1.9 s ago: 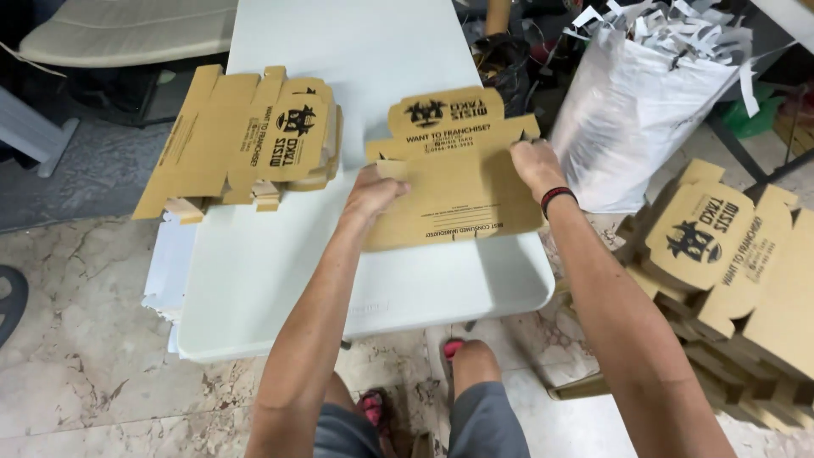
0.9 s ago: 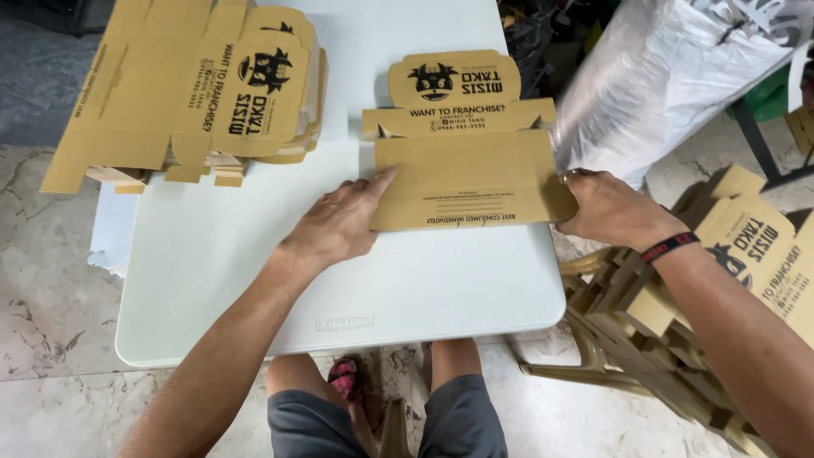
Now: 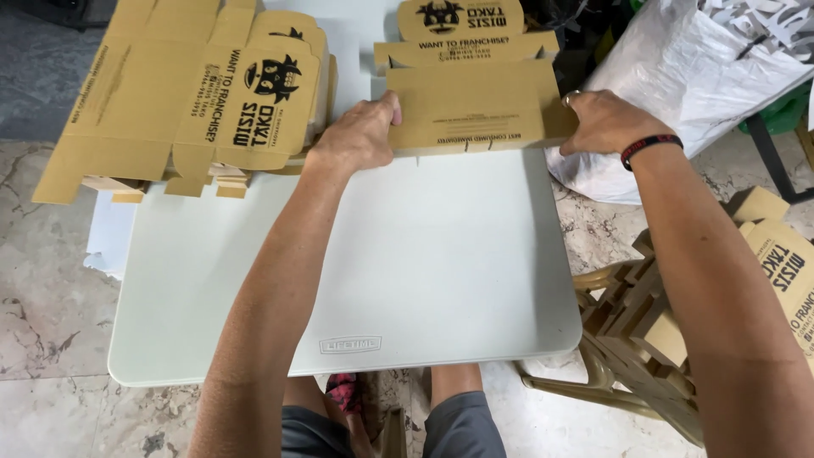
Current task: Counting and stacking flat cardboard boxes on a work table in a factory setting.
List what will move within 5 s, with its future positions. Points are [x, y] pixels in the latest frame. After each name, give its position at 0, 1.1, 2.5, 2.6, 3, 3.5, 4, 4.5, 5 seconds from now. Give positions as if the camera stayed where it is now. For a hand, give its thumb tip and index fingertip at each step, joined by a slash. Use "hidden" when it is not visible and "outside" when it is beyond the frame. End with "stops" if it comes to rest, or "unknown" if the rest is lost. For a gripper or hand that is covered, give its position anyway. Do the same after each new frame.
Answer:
stack of flat brown printed boxes: [469, 83] [486, 108] stops
stack of flat brown printed boxes: [184, 102] [184, 102] [188, 30] [189, 36] [184, 37] outside [125, 131] [260, 170] [356, 222]
left hand: [360, 148]/[395, 123] [200, 112]/[132, 59] [164, 79]/[118, 74] [175, 88]/[127, 82] [188, 102]/[134, 91] outside [223, 233]/[182, 141] [280, 250]/[247, 177] [308, 270]/[254, 218]
right hand: [561, 150]/[568, 114] [486, 160]/[488, 140] [305, 93]/[335, 104] [304, 87]/[334, 100] [273, 55]/[329, 83] outside [226, 210]/[314, 210] [364, 217]/[419, 166] [332, 213]/[438, 197]

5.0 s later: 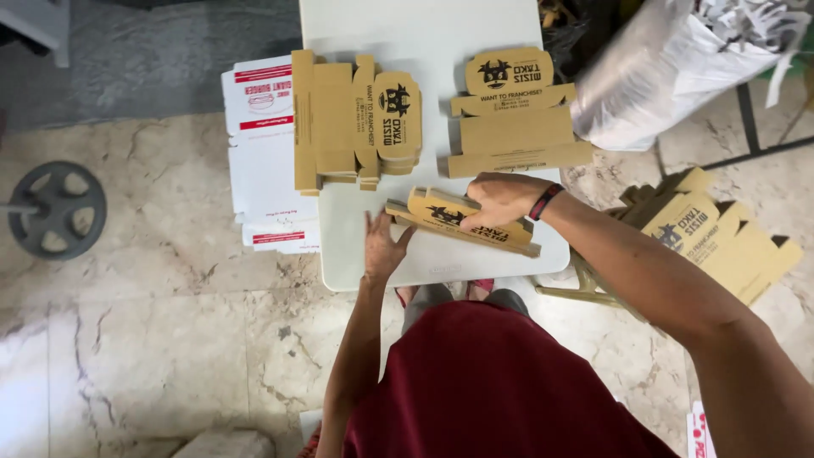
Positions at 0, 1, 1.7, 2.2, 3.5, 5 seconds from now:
stack of flat brown printed boxes: [460, 223] [452, 280] [422, 312] [431, 353] [452, 387] [454, 397]
left hand: [412, 228]/[384, 203] [404, 241]/[397, 227] [376, 316]/[375, 299] [395, 347]/[385, 335] [399, 358]/[404, 376] [398, 382]/[398, 393]
right hand: [456, 223]/[493, 215] [534, 223]/[540, 218] [439, 267]/[469, 273] [435, 333]/[465, 329] [485, 371]/[474, 350] [485, 407]/[472, 388]

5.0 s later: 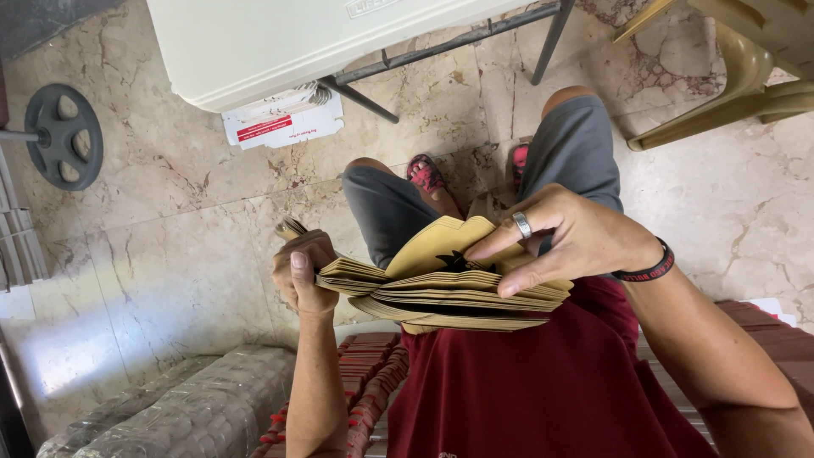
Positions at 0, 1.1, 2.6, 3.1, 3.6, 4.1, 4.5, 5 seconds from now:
left hand: [299, 251]/[328, 280] [305, 251]/[331, 280] [305, 251]/[333, 280] [307, 247]/[334, 278] [309, 247]/[335, 277] [315, 241]/[332, 272] stops
right hand: [504, 297]/[471, 256] [499, 298]/[462, 260] [488, 271]/[456, 243] [492, 324]/[455, 270] [491, 317]/[456, 270] [491, 334]/[456, 265] [492, 318]/[456, 265] [478, 272]/[449, 251]

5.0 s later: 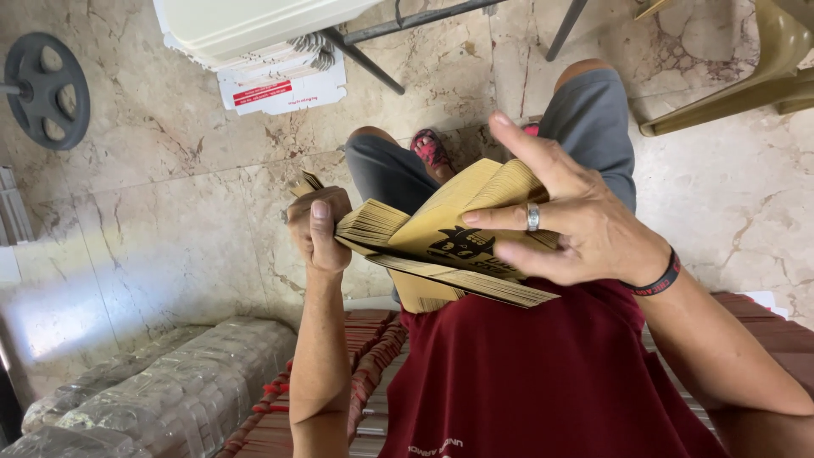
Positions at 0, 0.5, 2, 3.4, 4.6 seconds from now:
right hand: [499, 243]/[469, 219] [495, 277]/[470, 217] [484, 260]/[457, 208] [478, 276]/[447, 222] [471, 283]/[441, 235]

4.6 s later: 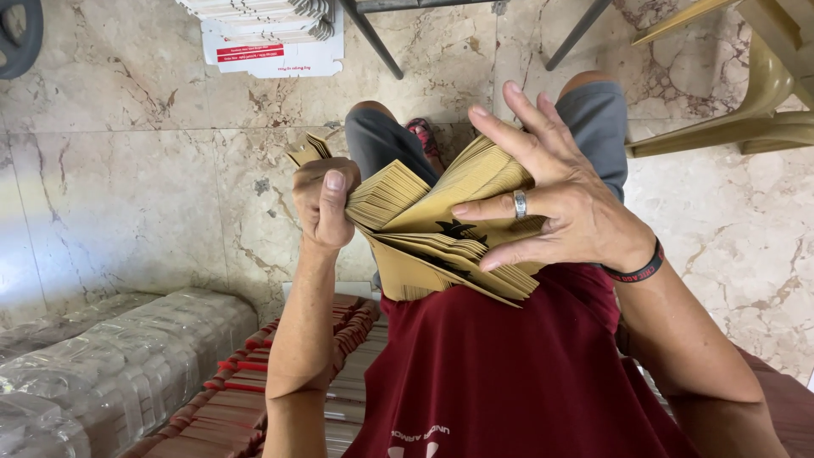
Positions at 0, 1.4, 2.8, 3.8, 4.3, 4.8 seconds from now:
stack of flat brown printed boxes: [435, 229] [431, 225] [489, 209] outside outside outside
bundle of flat brown printed boxes: hidden hidden hidden [382, 165] [338, 136] [288, 103]
left hand: [336, 173]/[328, 209] [347, 158]/[342, 193] [430, 189]/[409, 165] [326, 188]/[323, 168] unknown
right hand: [477, 267]/[457, 213] [474, 219]/[468, 180] [546, 186]/[530, 175] outside outside outside

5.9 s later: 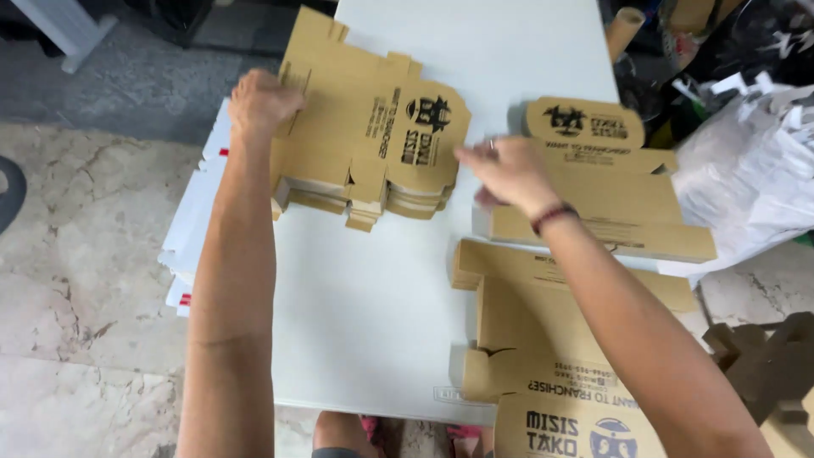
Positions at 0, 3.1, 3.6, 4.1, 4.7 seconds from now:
bundle of flat brown printed boxes: [366, 121] [364, 117] [263, 255] outside outside
left hand: [292, 110]/[286, 106] [317, 108]/[284, 90] [108, 290]/outside outside outside
right hand: [456, 151]/[469, 172] [419, 96]/[419, 96] [318, 258]/[368, 219] outside outside

